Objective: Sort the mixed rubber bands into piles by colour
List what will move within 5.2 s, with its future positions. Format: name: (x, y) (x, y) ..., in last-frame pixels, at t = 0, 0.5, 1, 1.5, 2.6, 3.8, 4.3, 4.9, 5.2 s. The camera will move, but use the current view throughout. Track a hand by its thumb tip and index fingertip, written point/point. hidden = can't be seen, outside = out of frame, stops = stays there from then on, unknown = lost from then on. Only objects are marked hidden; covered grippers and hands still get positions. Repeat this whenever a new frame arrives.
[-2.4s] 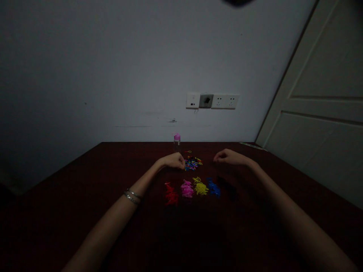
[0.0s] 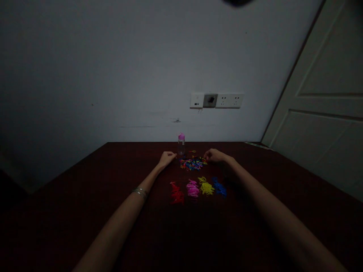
red rubber band: (204, 159) (204, 160) (172, 187) hidden hidden hidden hidden hidden hidden
left hand: (177, 154)/(176, 159) (177, 155)/(176, 159) (178, 156)/(177, 161) (182, 163)/(181, 163) (184, 157)/(185, 159) (181, 150)/(181, 154) (173, 151)/(174, 155) stops
right hand: (211, 161)/(205, 160) (210, 161)/(204, 160) (182, 192)/(172, 189) (205, 159)/(198, 157) (224, 156)/(220, 155) (217, 161)/(213, 161) (207, 165)/(203, 161) (208, 163)/(205, 159) (206, 168)/(202, 166)

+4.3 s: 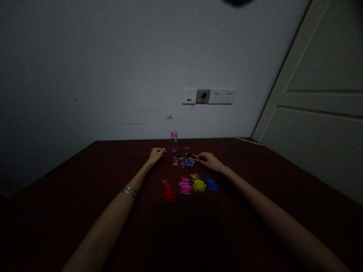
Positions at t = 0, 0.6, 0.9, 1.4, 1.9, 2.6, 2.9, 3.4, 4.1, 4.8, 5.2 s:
yellow rubber band: (195, 156) (198, 156) (195, 161) (196, 166) hidden hidden hidden hidden hidden hidden hidden
pink rubber band: hidden hidden hidden hidden (189, 164) (184, 177) hidden hidden hidden hidden hidden
blue rubber band: hidden hidden hidden hidden hidden hidden hidden (192, 164) (204, 162) (210, 174) hidden
left hand: (166, 148)/(167, 153) (166, 149)/(167, 154) (167, 149)/(168, 153) (182, 161)/(183, 161) (188, 166)/(190, 165) (183, 178)/(185, 178) (180, 165)/(179, 168) (168, 153)/(167, 159) (171, 152)/(169, 158) (186, 166)/(188, 166) (187, 166)/(189, 167)
right hand: (200, 162)/(196, 158) (201, 159)/(198, 156) (199, 165)/(194, 163) (203, 167)/(195, 166) (207, 163)/(201, 163) (205, 164)/(200, 163) (196, 167)/(194, 166) (193, 167)/(192, 168) (208, 163)/(207, 164) (212, 174)/(211, 174) (211, 167)/(208, 166)

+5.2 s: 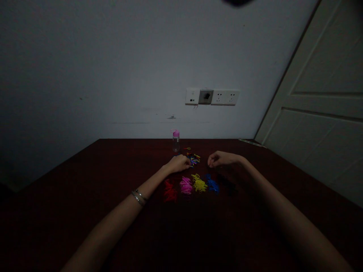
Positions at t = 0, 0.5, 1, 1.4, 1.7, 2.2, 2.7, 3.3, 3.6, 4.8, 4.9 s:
yellow rubber band: (190, 165) (197, 168) (196, 174) (195, 176) hidden hidden hidden hidden hidden hidden hidden
left hand: (189, 166)/(190, 167) (195, 169)/(196, 169) (193, 172)/(195, 173) (192, 175)/(194, 175) (187, 165)/(188, 166) (177, 154)/(175, 153) (176, 155)/(175, 155) (176, 156)/(176, 155) (176, 155)/(175, 155) (194, 164)/(195, 163) (197, 164)/(199, 163)
right hand: (212, 168)/(210, 167) (212, 167)/(208, 167) (205, 176)/(200, 176) (208, 175)/(203, 178) (210, 174)/(206, 174) (200, 165)/(201, 163) (201, 162)/(201, 162) (203, 162)/(203, 163) (210, 165)/(208, 166) (210, 161)/(212, 163) (211, 157)/(213, 161)

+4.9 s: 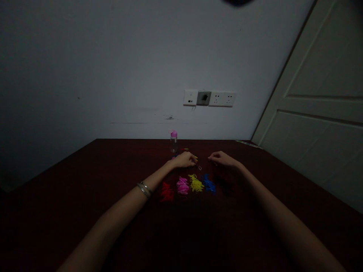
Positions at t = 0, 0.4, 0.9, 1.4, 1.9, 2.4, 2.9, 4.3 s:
pink rubber band: (200, 168) (201, 168) (194, 168) (182, 176) hidden hidden hidden hidden
dark rubber band: hidden hidden hidden hidden hidden hidden (195, 160) (213, 170)
left hand: (195, 165)/(196, 164) (200, 168)/(201, 168) (193, 167)/(194, 168) (181, 176)/(183, 176) (170, 156)/(169, 159) stops
right hand: (209, 158)/(211, 162) (212, 155)/(213, 160) (212, 154)/(213, 160) (213, 154)/(214, 161) (210, 158)/(209, 159) (197, 167)/(197, 161) (199, 166)/(196, 161) (219, 171)/(213, 168)

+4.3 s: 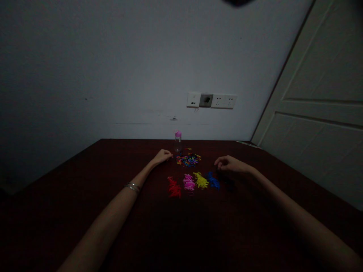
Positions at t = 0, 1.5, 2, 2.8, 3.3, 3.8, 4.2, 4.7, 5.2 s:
red rubber band: hidden hidden hidden hidden hidden hidden (199, 160) (201, 160) (175, 179)
left hand: (173, 155)/(172, 159) (179, 164)/(179, 165) (177, 158)/(178, 159) (195, 165)/(195, 168) (165, 145)/(168, 150) (166, 147)/(168, 153) stops
right hand: (222, 170)/(216, 167) (211, 158)/(210, 158) (212, 159)/(210, 159) (211, 160)/(209, 160) (208, 159)/(206, 159) (201, 162)/(199, 160) (201, 161)/(200, 162) (202, 159)/(202, 160) (176, 179)/(176, 180)

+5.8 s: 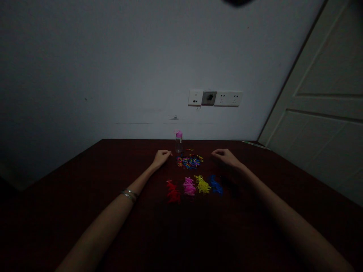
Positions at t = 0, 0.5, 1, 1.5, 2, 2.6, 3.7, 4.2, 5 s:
red rubber band: hidden hidden hidden (179, 158) (182, 156) (189, 161) (174, 165) (170, 181) hidden
left hand: (172, 152)/(172, 156) (176, 159)/(176, 160) (180, 163)/(181, 162) (180, 159)/(179, 160) (180, 157)/(180, 158) (188, 159)/(188, 161) (173, 164)/(173, 165) (170, 180)/(171, 181) (170, 164)/(168, 167)
right hand: (213, 154)/(212, 156) (222, 157)/(220, 158) (222, 157)/(220, 158) (222, 157)/(220, 158) (220, 158)/(218, 158) (191, 168)/(188, 162) (201, 161)/(197, 159) (200, 165)/(196, 165) (194, 173)/(190, 172)

